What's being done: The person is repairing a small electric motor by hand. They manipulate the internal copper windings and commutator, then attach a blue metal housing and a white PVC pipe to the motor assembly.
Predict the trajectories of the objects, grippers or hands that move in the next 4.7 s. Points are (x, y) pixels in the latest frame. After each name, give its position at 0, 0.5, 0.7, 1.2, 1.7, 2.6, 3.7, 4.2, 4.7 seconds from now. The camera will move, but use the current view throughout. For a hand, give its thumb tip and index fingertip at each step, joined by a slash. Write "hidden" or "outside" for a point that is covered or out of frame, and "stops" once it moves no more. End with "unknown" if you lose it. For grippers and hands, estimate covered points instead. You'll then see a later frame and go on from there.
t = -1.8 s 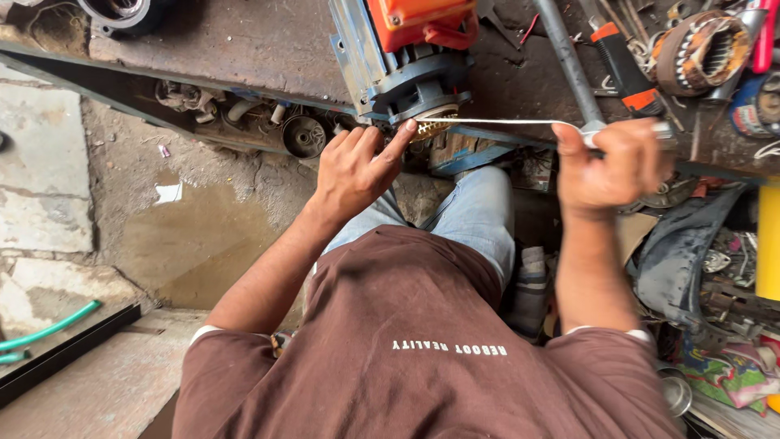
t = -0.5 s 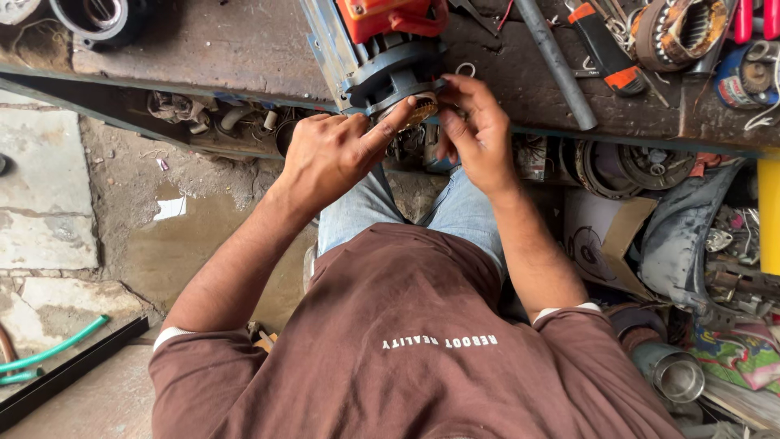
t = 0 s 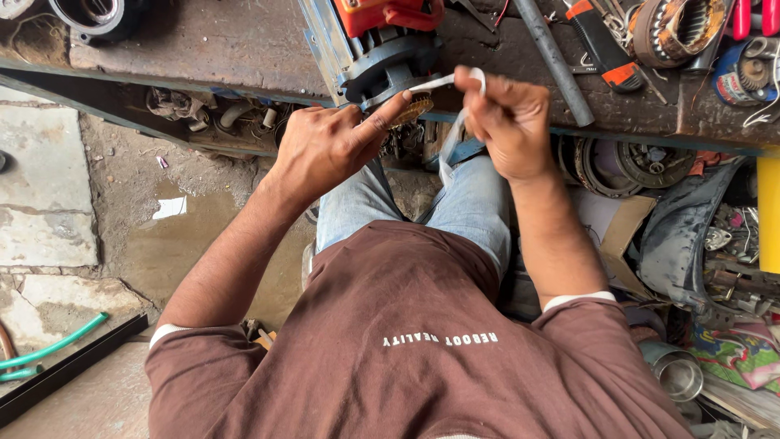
white sealing tape strip: (461, 110) (447, 74) (438, 78) (430, 121) (453, 130) (440, 174) (430, 104) (429, 149) (410, 141)
left hand: (378, 132)/(406, 89) (382, 130)/(403, 87) (385, 131)/(408, 87) (379, 128)/(418, 81) (380, 117)/(424, 78) (382, 118)/(424, 77) (381, 112)/(420, 83) (384, 133)/(419, 85) (391, 135)/(395, 125)
right hand: (483, 102)/(472, 84) (456, 66)/(469, 59) (448, 71)/(469, 74) (436, 86)/(434, 93) (462, 123)/(445, 117) (439, 128)/(434, 128) (431, 90)/(440, 105) (426, 98)/(427, 113) (419, 103)/(412, 111)

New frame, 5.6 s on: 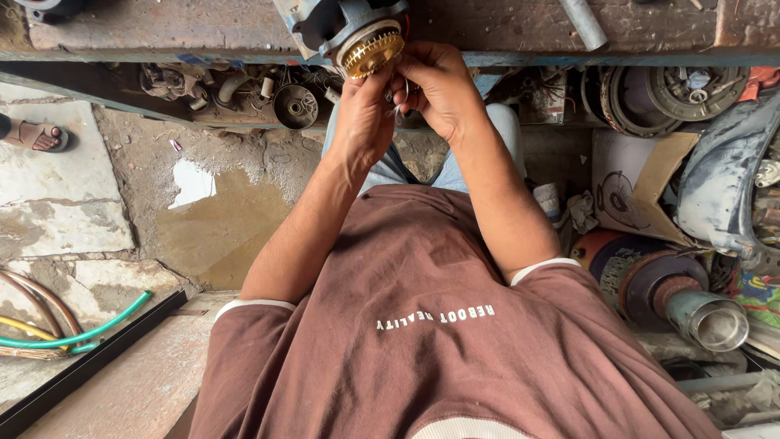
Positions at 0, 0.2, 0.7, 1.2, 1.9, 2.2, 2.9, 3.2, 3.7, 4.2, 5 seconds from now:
white sealing tape strip: (402, 98) (400, 99) (418, 83) (388, 72) (364, 58) (362, 56) (391, 102) (404, 122) (449, 21) (453, 45) (451, 40)
left hand: (386, 61)/(393, 61) (385, 58)/(390, 57) (387, 59)/(386, 48) (385, 61)/(387, 52) (361, 58)/(366, 67) (368, 49)/(372, 51) (373, 70)/(379, 34) (356, 61)/(387, 27) (352, 91)/(386, 52) (343, 96)/(395, 60) (357, 93)/(409, 35)
right hand: (397, 55)/(393, 63) (400, 54)/(392, 58) (428, 79)/(435, 58) (414, 67)/(410, 32) (436, 48)/(425, 27) (447, 44)/(435, 23) (404, 69)/(416, 30) (435, 58)/(427, 76) outside/(508, 8) (472, 34)/(497, 3) (453, 61)/(453, 38)

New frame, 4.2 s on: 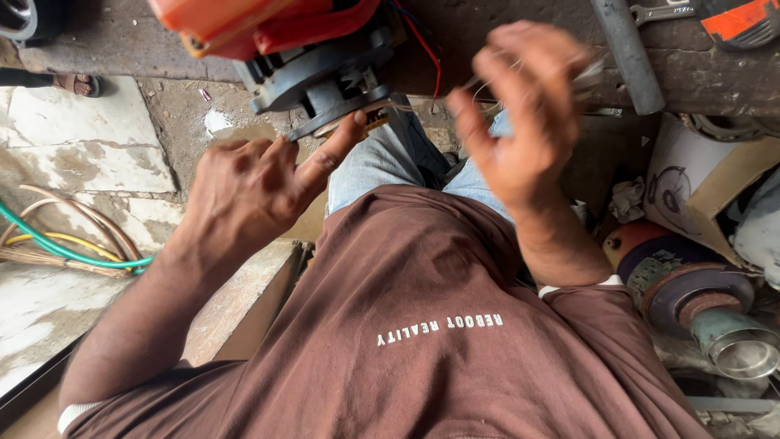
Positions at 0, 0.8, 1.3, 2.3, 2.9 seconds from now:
white sealing tape strip: (427, 102) (425, 97) (394, 113) (377, 100) (375, 96)
left hand: (298, 150)/(355, 116) (307, 160)/(364, 96) (308, 155)/(371, 97) (357, 137)/(358, 134) (364, 105)/(361, 128)
right hand: (450, 95)/(482, 62) (429, 119)/(425, 96) (394, 92)/(408, 102) (377, 102)/(377, 103) (374, 94)/(384, 97)

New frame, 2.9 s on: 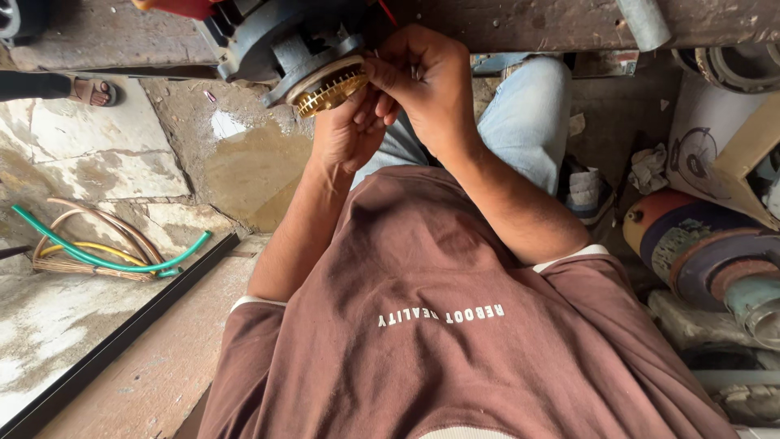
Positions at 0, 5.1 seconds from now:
white sealing tape strip: (369, 67) (391, 119)
left hand: (359, 78)/(359, 103) (321, 97)/(320, 53)

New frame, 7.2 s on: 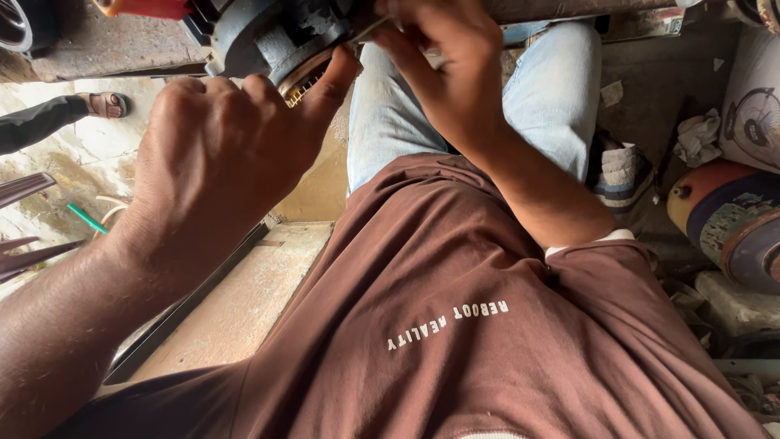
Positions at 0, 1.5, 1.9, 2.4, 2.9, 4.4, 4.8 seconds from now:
white sealing tape strip: (372, 28) (374, 60) (388, 47) (447, 70) (436, 71) hidden (358, 48)
left hand: (262, 84)/(337, 31) (312, 93)/(369, 44) (297, 92)/(366, 41) (302, 103)/(370, 45) (318, 73)/(372, 44) (357, 47)/(375, 46) (346, 37)/(369, 33)
right hand: (386, 33)/(393, 17) (374, 77)/(372, 61) (409, 59)/(404, 50) (381, 78)/(368, 64) (369, 94)/(364, 78) (362, 62)/(361, 29) (349, 62)/(343, 25)

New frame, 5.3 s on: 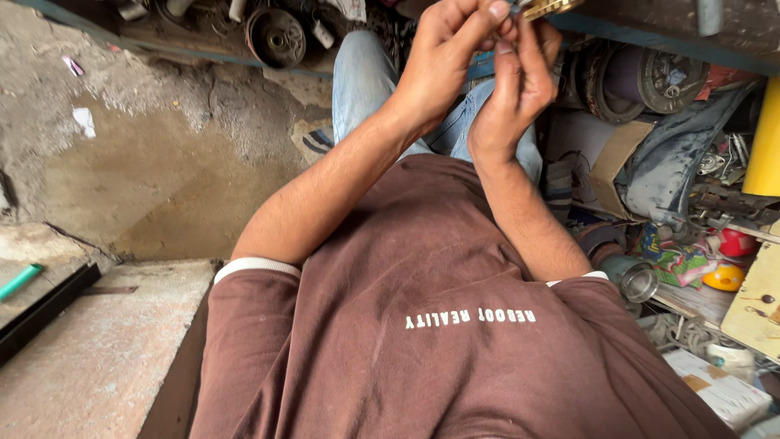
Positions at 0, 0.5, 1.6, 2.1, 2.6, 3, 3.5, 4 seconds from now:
white sealing tape strip: (516, 11) (508, 17) hidden hidden outside outside outside hidden
left hand: (495, 8)/(507, 27) (500, 3)/(505, 30) outside unknown
right hand: (503, 41)/(511, 6) (507, 49)/(504, 14) (499, 50)/(508, 18) (499, 46)/(499, 17) (497, 43)/(503, 13) (492, 47)/(501, 13) outside outside

